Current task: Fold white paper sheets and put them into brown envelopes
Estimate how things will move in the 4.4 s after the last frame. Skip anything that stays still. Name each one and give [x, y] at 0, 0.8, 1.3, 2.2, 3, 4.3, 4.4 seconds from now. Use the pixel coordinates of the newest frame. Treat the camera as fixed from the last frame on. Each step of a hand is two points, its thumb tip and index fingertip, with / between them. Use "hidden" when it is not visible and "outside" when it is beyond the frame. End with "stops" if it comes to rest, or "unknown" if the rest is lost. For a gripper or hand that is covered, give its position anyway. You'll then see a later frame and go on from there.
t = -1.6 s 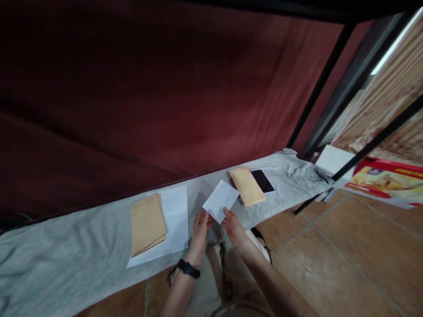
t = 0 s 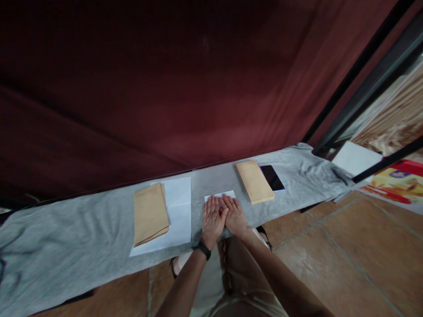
left hand: [225, 211]/[218, 199] [216, 212]/[209, 200] [212, 216]/[205, 204] [211, 216]/[209, 203] [226, 210]/[222, 198] [213, 215]/[208, 202] [212, 216]/[206, 203]
right hand: [223, 213]/[219, 199] [229, 208]/[232, 196] [233, 209]/[236, 197] [217, 208]/[216, 197] [230, 207]/[229, 195] [233, 220]/[234, 205] [233, 220]/[234, 205]

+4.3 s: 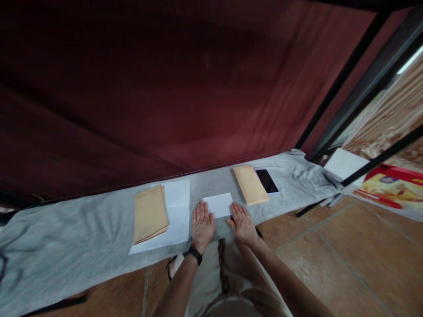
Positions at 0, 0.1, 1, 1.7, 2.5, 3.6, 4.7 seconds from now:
left hand: [210, 216]/[206, 203] [209, 216]/[204, 204] [207, 202]/[207, 198] [207, 211]/[208, 210] [220, 208]/[216, 199] [198, 217]/[193, 206] [145, 223]/[136, 222]
right hand: [229, 221]/[230, 206] [229, 220]/[230, 206] [225, 206]/[221, 204] [221, 202]/[218, 195] [217, 214]/[214, 200] [228, 210]/[230, 198] [229, 210]/[230, 198]

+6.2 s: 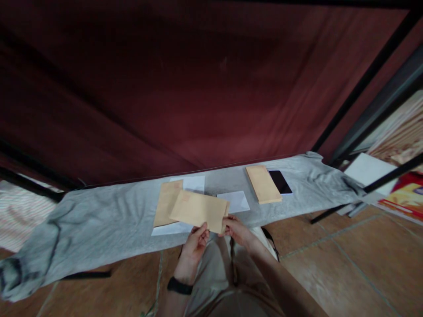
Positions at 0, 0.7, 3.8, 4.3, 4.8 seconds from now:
brown envelope: [199, 210] [209, 224] [234, 255] [234, 250] [218, 227]
left hand: [207, 225]/[200, 227] [213, 239]/[214, 209] [223, 267]/[236, 244] [226, 263]/[238, 237] [211, 235]/[222, 213]
right hand: [219, 221]/[216, 220] [232, 226]/[228, 229] unknown

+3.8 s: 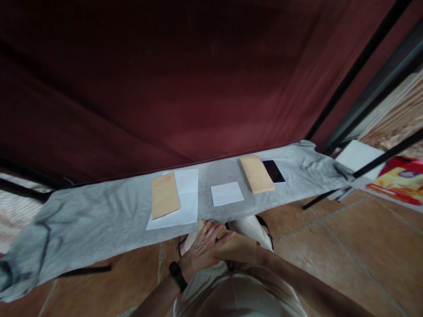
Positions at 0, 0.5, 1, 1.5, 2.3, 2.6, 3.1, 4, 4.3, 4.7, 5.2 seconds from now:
folded white paper sheet: [227, 194] [227, 194] [227, 194] [226, 193] [228, 192] [234, 190] [229, 199] [220, 201] [220, 200] [222, 200] [225, 201]
brown envelope: [228, 244] [228, 240] [211, 218] [192, 205] [191, 205] [191, 205] [191, 205] [198, 206] [200, 206] stops
left hand: [218, 255]/[230, 234] [221, 252]/[231, 227] [205, 227]/[215, 205] [192, 213]/[191, 192] [193, 214]/[191, 192] [194, 216]/[192, 192] [195, 216]/[191, 192] [199, 217]/[198, 192] [203, 216]/[201, 192] [205, 215]/[204, 193] [208, 215]/[208, 193]

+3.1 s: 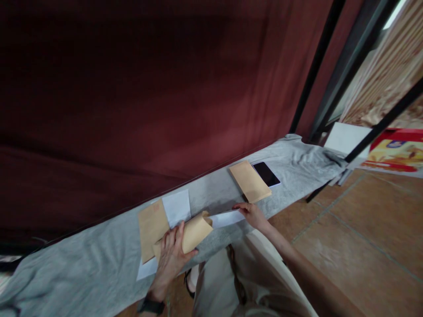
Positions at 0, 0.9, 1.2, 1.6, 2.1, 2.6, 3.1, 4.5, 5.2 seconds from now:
folded white paper sheet: [226, 218] [217, 222] [216, 220] [219, 220] [223, 220] [229, 214] [230, 215] hidden hidden
brown envelope: [185, 236] [193, 236] [195, 236] [197, 236] [198, 235] [203, 225] [200, 220] [214, 203] [213, 205]
left hand: [193, 247]/[182, 222] [197, 248]/[189, 221] [201, 246]/[192, 220] [203, 245]/[196, 220] [205, 244]/[199, 220] [208, 240]/[196, 219] [210, 234]/[209, 233] [211, 215]/[205, 207] [210, 215]/[203, 207]
right hand: [239, 210]/[234, 213] [220, 222]/[219, 229] [217, 226]/[217, 233] [220, 227]/[221, 232] [223, 227]/[225, 222] [222, 219]/[224, 226] [220, 220]/[218, 225] unknown

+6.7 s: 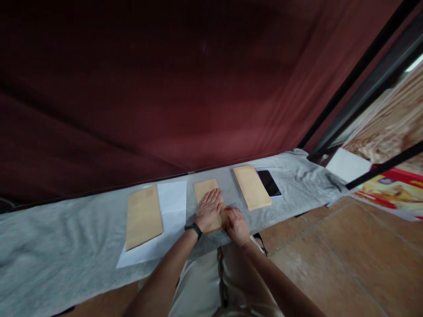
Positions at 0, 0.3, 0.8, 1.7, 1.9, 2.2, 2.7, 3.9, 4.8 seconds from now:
left hand: [221, 205]/[222, 193] [223, 217]/[226, 205] [221, 236]/[224, 223] [211, 228]/[214, 228] [209, 228]/[212, 227] [213, 242]/[221, 228] [218, 245]/[220, 227] [226, 227]/[229, 213] [220, 198]/[218, 187]
right hand: [229, 221]/[222, 213] [230, 220]/[223, 212] [231, 219]/[223, 217] [229, 222]/[226, 222] [229, 222]/[226, 222] [229, 221]/[226, 222] [217, 242]/[212, 227] [232, 237]/[223, 226] [232, 237]/[225, 223]

